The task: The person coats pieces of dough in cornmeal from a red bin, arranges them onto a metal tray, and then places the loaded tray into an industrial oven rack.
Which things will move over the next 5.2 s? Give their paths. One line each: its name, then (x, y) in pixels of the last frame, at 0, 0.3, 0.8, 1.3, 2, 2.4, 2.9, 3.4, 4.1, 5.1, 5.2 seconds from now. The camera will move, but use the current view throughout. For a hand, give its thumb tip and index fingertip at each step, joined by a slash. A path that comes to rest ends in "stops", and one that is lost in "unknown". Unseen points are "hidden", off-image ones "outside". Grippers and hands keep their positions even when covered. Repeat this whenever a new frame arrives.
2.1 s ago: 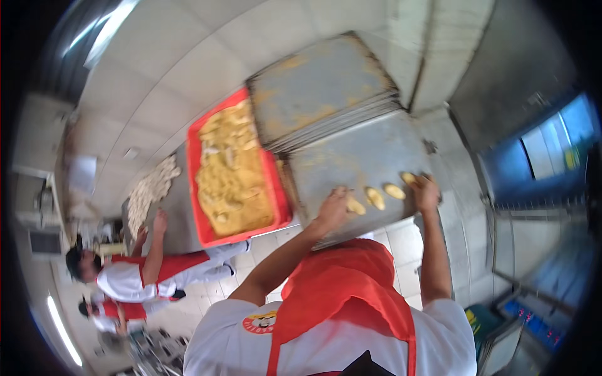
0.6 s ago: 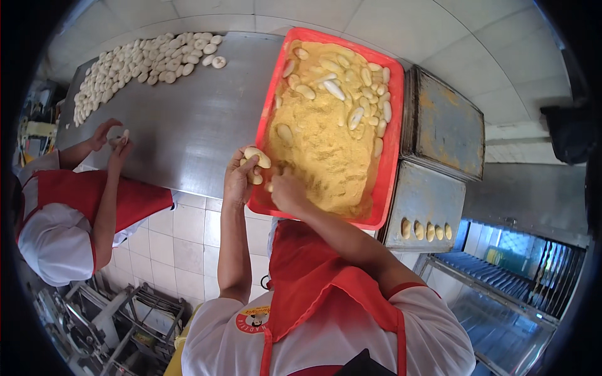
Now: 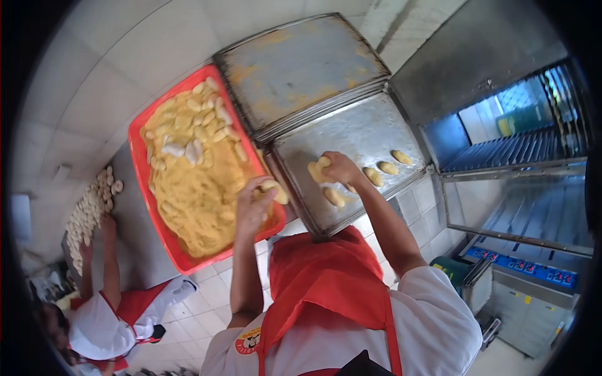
coated oval dough piece: (325, 163) (347, 150) (384, 131) (384, 131) (389, 133) stops
coated oval dough piece: hidden hidden hidden hidden hidden hidden hidden hidden (238, 201) (367, 107) (369, 106)
left hand: (276, 190)/(271, 179) (321, 168)/(313, 158) (366, 136)/(358, 122) (347, 161)/(348, 149) (213, 229)/(186, 212) (200, 181)/(193, 168) (213, 207)/(206, 183) (196, 194)/(185, 188) (203, 178)/(202, 173) (348, 121)/(343, 107) (334, 126)/(333, 112)
right hand: (319, 171)/(322, 165) (344, 154)/(344, 148) (374, 134)/(376, 131) (382, 140)/(381, 133) (261, 207)/(261, 188) (196, 155)/(206, 150) (220, 187)/(209, 171) (210, 149)/(217, 142) (241, 211)/(238, 195) (367, 109)/(364, 104) (369, 109)/(367, 102)

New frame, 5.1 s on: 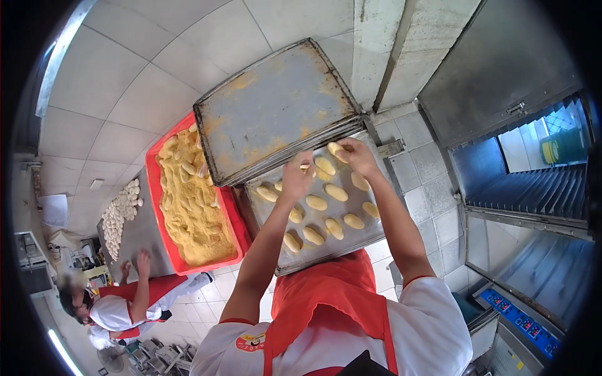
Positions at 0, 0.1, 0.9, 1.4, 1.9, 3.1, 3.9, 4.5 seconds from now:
metal baking tray: (320, 202) (320, 202) (320, 202) (324, 202) (326, 208) (569, 202) (584, 152) hidden
coated oval dough piece: (372, 210) (372, 210) (372, 210) (369, 209) (372, 231) (571, 268) hidden hidden
coated oval dough piece: (359, 181) (359, 181) (359, 181) (356, 179) (366, 197) (581, 250) hidden hidden
coated oval dough piece: (338, 151) (344, 148) (347, 153) (342, 151) (359, 163) hidden hidden hidden
left hand: (313, 169)/(310, 152) (303, 170)/(303, 156) (277, 181)/(279, 172) (275, 210)/(273, 205) (316, 279)/(318, 270) (541, 173)/(543, 168) (577, 141)/(576, 143) (566, 146)/(564, 138)
right hand: (337, 154)/(336, 147) (342, 151)/(344, 142) (377, 158)/(377, 154) (392, 187)/(393, 185) (396, 196)/(397, 202) (559, 271)/(562, 251) (578, 236)/(577, 220) (536, 250)/(534, 244)

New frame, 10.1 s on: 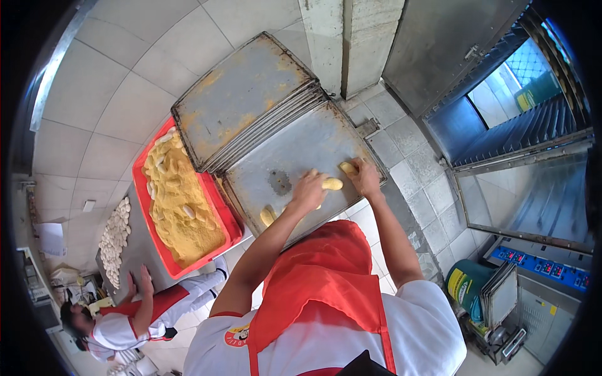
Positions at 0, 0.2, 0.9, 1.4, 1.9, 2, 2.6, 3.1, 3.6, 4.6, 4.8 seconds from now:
coated oval dough piece: hidden hidden hidden hidden hidden hidden (215, 188) (295, 169) (325, 141) (329, 148) (329, 148)
left hand: (325, 191)/(327, 182) (330, 192)/(337, 180) (197, 227)/(187, 213) (173, 209)/(171, 205) (178, 195)/(174, 188) (167, 196)/(165, 189) (209, 204)/(213, 190) (276, 191)/(267, 184) (309, 154)/(311, 139) (243, 191)/(236, 179) (202, 228)/(186, 216)
right hand: (350, 169)/(353, 160) (350, 174)/(349, 168) (197, 203)/(198, 196) (183, 178)/(178, 171) (163, 172)/(160, 167) (164, 173)/(162, 168) (211, 199)/(214, 188) (296, 174)/(296, 166) (323, 145)/(327, 142) (259, 183)/(259, 178) (214, 233)/(212, 213)

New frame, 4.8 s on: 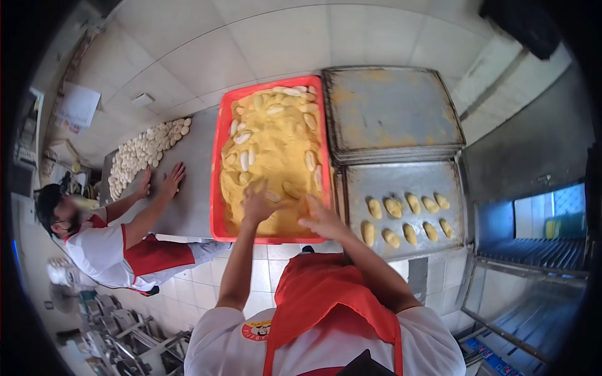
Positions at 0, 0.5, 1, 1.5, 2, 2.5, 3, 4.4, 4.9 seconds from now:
metal baking tray with dark stain: (403, 209) (403, 209) (403, 209) (403, 209) (403, 209) (403, 209) (403, 209) (437, 227) (542, 253)
coated oval dough piece: (446, 227) (446, 227) (446, 227) (446, 227) (446, 227) (446, 227) (446, 227) (463, 249) (526, 285)
coated oval dough piece: (442, 201) (442, 201) (442, 201) (442, 201) (442, 201) (442, 201) (442, 201) (472, 227) (547, 274)
coated oval dough piece: hidden hidden hidden (319, 184) (399, 176) (433, 171) (432, 177) (477, 201) (558, 264)
left hand: (285, 203)/(274, 181) (266, 188)/(264, 170) (247, 182)/(247, 173) (299, 181)/(304, 169) (366, 187)/(354, 180) (417, 181)/(415, 169) (416, 183)/(423, 175) (380, 231)/(369, 225) (530, 201)/(519, 198)
right hand: (306, 218)/(311, 197) (306, 187)/(307, 169) (315, 189)/(307, 179) (315, 190)/(318, 185) (395, 182)/(400, 171) (432, 175)/(434, 171) (436, 181)/(435, 173) (475, 267)/(476, 257) (518, 300)/(525, 290)

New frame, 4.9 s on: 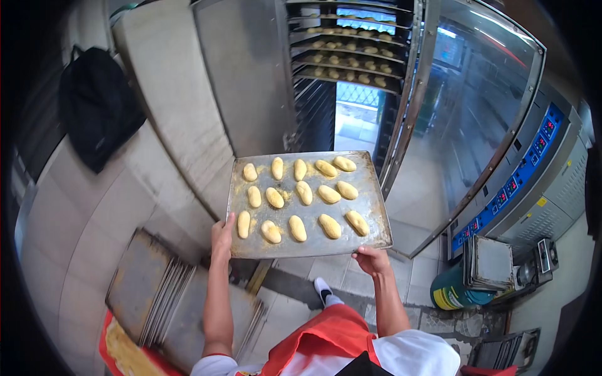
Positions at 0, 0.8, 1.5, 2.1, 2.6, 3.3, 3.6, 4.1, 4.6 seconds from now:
metal baking tray with dark stain: (305, 203) (342, 105) hidden hidden hidden hidden hidden hidden hidden
coated oval dough piece: (357, 223) (378, 121) hidden hidden hidden hidden hidden hidden hidden
coated oval dough piece: (347, 190) (374, 102) hidden hidden hidden hidden hidden hidden hidden
coated oval dough piece: (344, 164) (376, 92) hidden hidden hidden hidden hidden hidden hidden
left hand: (232, 213)/(235, 220) (276, 100)/(268, 107) (184, 308)/(186, 307) outside outside (131, 364)/(123, 363) outside/(129, 369) (111, 340)/(120, 344) outside/(132, 368)
right hand: (359, 249)/(357, 231) (374, 129)/(372, 127) (243, 216)/(241, 218) outside outside (142, 348)/(146, 341) (129, 362)/(133, 357) (115, 320)/(121, 321) (138, 370)/(133, 359)

